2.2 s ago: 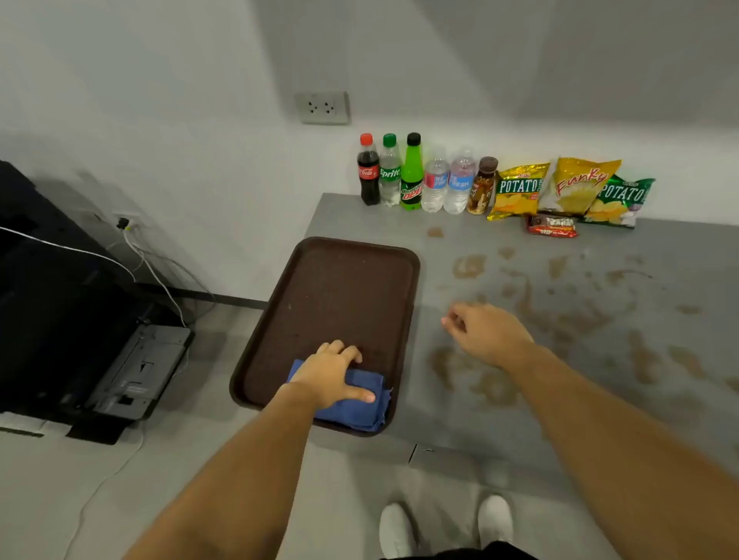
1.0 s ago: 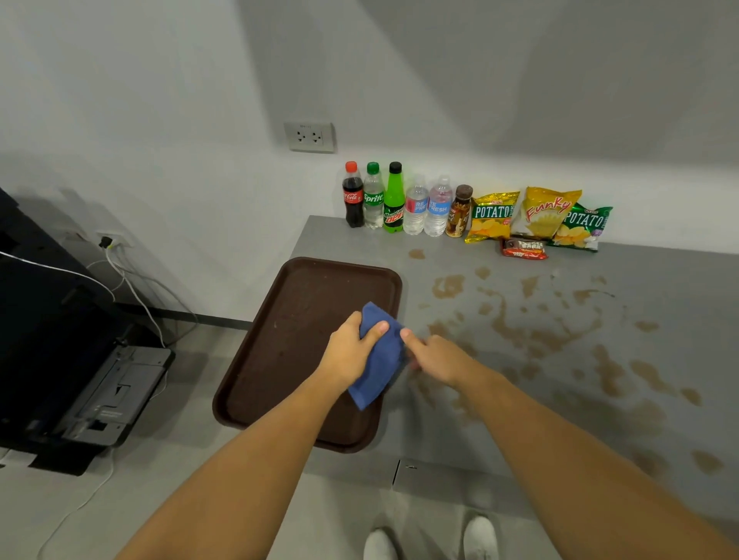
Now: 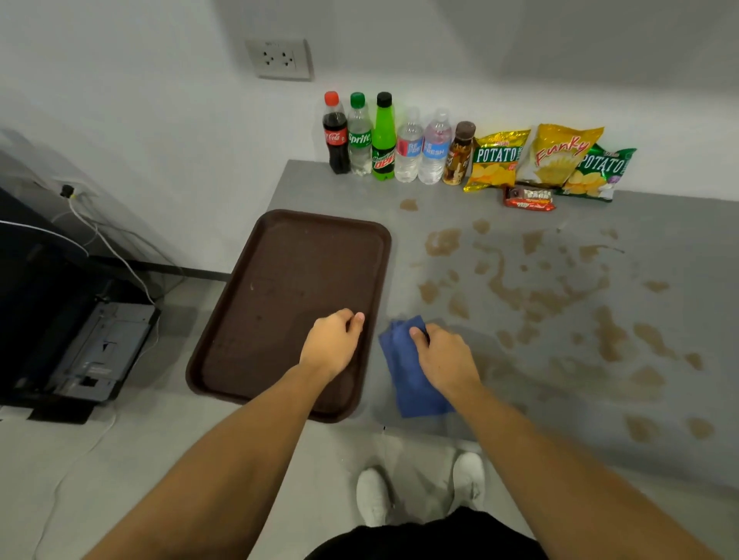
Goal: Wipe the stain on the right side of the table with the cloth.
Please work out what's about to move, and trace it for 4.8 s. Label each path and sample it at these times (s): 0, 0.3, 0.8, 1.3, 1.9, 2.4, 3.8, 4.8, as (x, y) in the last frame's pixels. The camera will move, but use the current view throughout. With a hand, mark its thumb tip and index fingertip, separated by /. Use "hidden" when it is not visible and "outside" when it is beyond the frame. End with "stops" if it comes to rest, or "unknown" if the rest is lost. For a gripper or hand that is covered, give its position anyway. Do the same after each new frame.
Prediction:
blue cloth: (415, 367) (414, 365) (416, 351) (476, 357) (468, 343) (498, 370) (565, 354) (608, 364)
left hand: (358, 311)/(353, 333) (359, 304)/(354, 325) (357, 308)/(350, 329) (373, 302)/(364, 324) (417, 325)/(413, 332) (449, 344)/(440, 313) (451, 347)/(440, 314) (511, 350)/(494, 317)
right hand: (418, 329)/(424, 345) (411, 347)/(424, 321) (393, 353)/(394, 321) (459, 354)/(462, 321) (448, 346)/(450, 313) (474, 372)/(486, 337) (542, 348)/(548, 316) (583, 356)/(596, 325)

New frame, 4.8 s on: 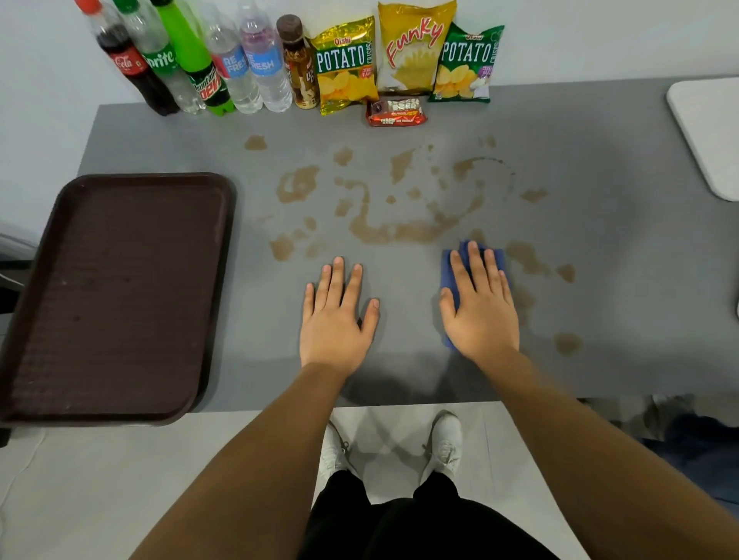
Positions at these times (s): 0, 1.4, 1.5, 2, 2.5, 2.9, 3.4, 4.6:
blue cloth: (475, 294) (495, 284) (516, 279) (502, 298) (572, 309) (527, 294) (558, 328) (434, 317)
right hand: (449, 291)/(463, 254) (469, 278)/(483, 242) (490, 272)/(504, 238) (474, 289)/(494, 255) (545, 296)/(568, 266) (500, 284)/(523, 255) (528, 319)/(551, 285) (408, 319)/(420, 280)

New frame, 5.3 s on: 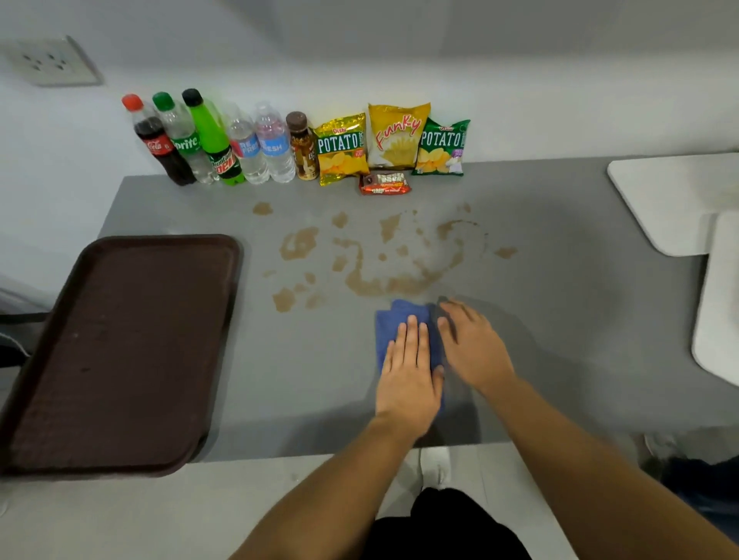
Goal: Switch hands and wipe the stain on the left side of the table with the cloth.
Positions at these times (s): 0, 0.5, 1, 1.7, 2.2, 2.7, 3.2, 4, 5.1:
blue cloth: (408, 350) (330, 359) (280, 298) (282, 299) (305, 274) (293, 241) (285, 265) (288, 223) (338, 250)
left hand: (437, 361)/(419, 322) (359, 375)/(331, 336) (309, 301)/(289, 271) (310, 307)/(294, 280) (328, 282)/(318, 254) (313, 243)/(303, 218) (308, 269)/(294, 242) (307, 229)/(302, 203) (358, 256)/(356, 229)
right hand: (445, 320)/(443, 305) (412, 324)/(432, 296) (404, 329)/(432, 300) (404, 327)/(431, 297) stops

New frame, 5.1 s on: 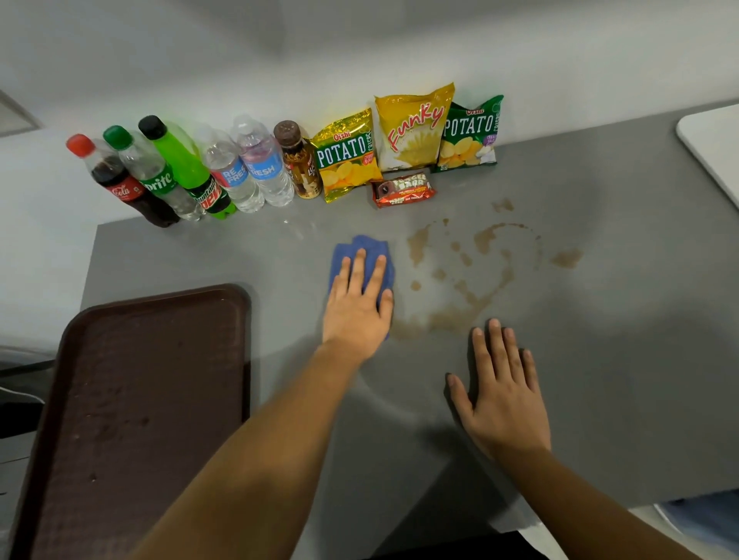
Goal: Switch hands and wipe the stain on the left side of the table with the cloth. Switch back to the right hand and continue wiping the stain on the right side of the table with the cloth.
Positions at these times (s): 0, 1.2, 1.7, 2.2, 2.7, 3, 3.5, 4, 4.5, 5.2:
blue cloth: (360, 285) (404, 346) (401, 353) (418, 315) (442, 349) (434, 317) (462, 321) (429, 267) (423, 297) (479, 272)
left hand: (386, 291)/(378, 257) (436, 350)/(417, 311) (345, 334)/(328, 301) stops
right hand: (456, 375)/(485, 330) (459, 378)/(486, 332) (413, 355)/(430, 320) (391, 309)/(400, 271) (416, 343)/(431, 301) (408, 314)/(413, 275) (436, 317)/(451, 280) (403, 262)/(412, 228) (395, 291)/(408, 254) (454, 265)/(472, 233)

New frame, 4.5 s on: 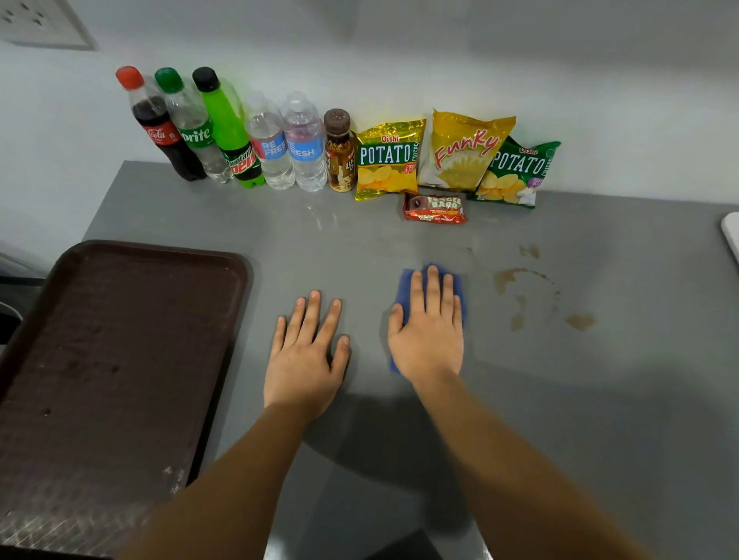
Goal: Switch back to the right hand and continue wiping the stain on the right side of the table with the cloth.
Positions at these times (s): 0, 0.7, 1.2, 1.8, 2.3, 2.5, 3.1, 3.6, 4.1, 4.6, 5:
blue cloth: (427, 320) (490, 310) (494, 293) (497, 336) (544, 285) (536, 317) (580, 322) (553, 323) (553, 380) (545, 357) (537, 414)
right hand: (400, 306)/(423, 273) (466, 297)/(493, 269) (468, 279)/(490, 251) (470, 319)/(497, 291) (521, 268)/(544, 245) (512, 301)/(541, 277) (557, 303)/(587, 281) (526, 308)/(549, 279) (526, 363)/(555, 333) (516, 341)/(543, 307) (507, 397)/(538, 363)

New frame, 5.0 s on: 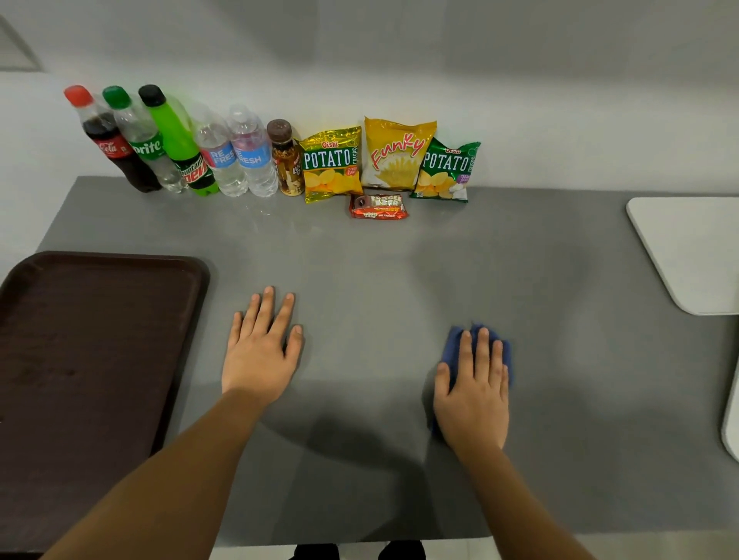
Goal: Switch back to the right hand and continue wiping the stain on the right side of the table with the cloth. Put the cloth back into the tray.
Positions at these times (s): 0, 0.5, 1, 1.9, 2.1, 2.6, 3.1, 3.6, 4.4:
blue cloth: (473, 381) (454, 356) (446, 423) (375, 431) (347, 403) (364, 417) (279, 388) (286, 428) (231, 411)
left hand: (293, 329)/(285, 295) (295, 329)/(287, 296) (288, 341)/(278, 343) (248, 353)/(230, 386) (237, 355)/(217, 388) (179, 352)/(161, 387) (157, 350)/(138, 386) (160, 360)/(136, 397) (163, 361)/(151, 391)
right hand: (447, 368)/(473, 336) (428, 346)/(446, 311) (415, 418)/(435, 378) (343, 439)/(354, 390) (316, 411)/(325, 365) (337, 413)/(355, 368) (250, 392)/(261, 347) (258, 434)/(277, 386) (210, 379)/(219, 343)

